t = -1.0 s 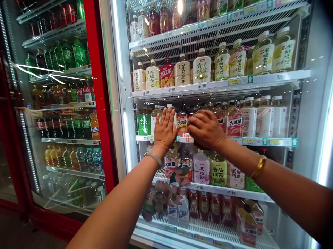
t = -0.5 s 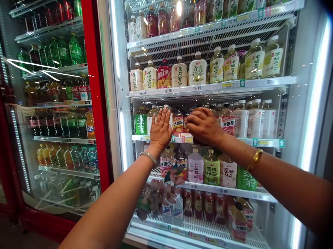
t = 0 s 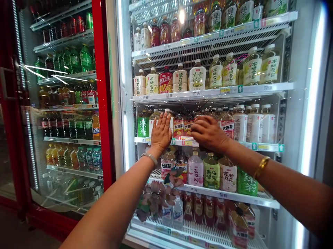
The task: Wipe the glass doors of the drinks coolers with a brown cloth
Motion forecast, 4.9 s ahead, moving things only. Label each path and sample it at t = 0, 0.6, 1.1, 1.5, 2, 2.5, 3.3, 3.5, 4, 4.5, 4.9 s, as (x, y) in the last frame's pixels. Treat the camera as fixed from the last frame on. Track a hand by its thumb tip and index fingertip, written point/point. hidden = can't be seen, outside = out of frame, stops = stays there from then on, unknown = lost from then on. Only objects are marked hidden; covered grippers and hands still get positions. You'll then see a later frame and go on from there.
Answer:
brown cloth: (206, 138) (217, 134) (221, 133) (223, 137) (215, 138) (217, 140) (209, 127) (214, 138) (222, 135) (233, 125) (235, 121)
left hand: (170, 129)/(170, 115) (180, 127)/(180, 113) (192, 126)/(192, 112) (192, 126)/(193, 112) (192, 126)/(192, 112) (192, 127)/(189, 112) (192, 126)/(188, 112) (191, 126)/(188, 113) (198, 129)/(196, 112) (218, 122)/(218, 106) (221, 124)/(219, 107)
right hand: (192, 132)/(191, 132) (202, 125)/(201, 125) (205, 126)/(203, 126) (206, 129)/(205, 130) (200, 130)/(198, 131) (203, 132)/(201, 133) (198, 118)/(197, 117) (202, 131)/(200, 131) (208, 129)/(206, 129) (222, 116)/(220, 115) (223, 112)/(222, 110)

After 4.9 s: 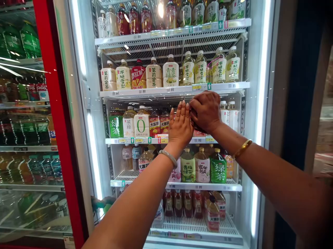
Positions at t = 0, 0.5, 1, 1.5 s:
brown cloth: (202, 118) (206, 120) (204, 122) (207, 127)
right hand: (192, 109)/(191, 107) (198, 111)/(198, 110) (195, 114)/(195, 112) (197, 119)/(196, 117)

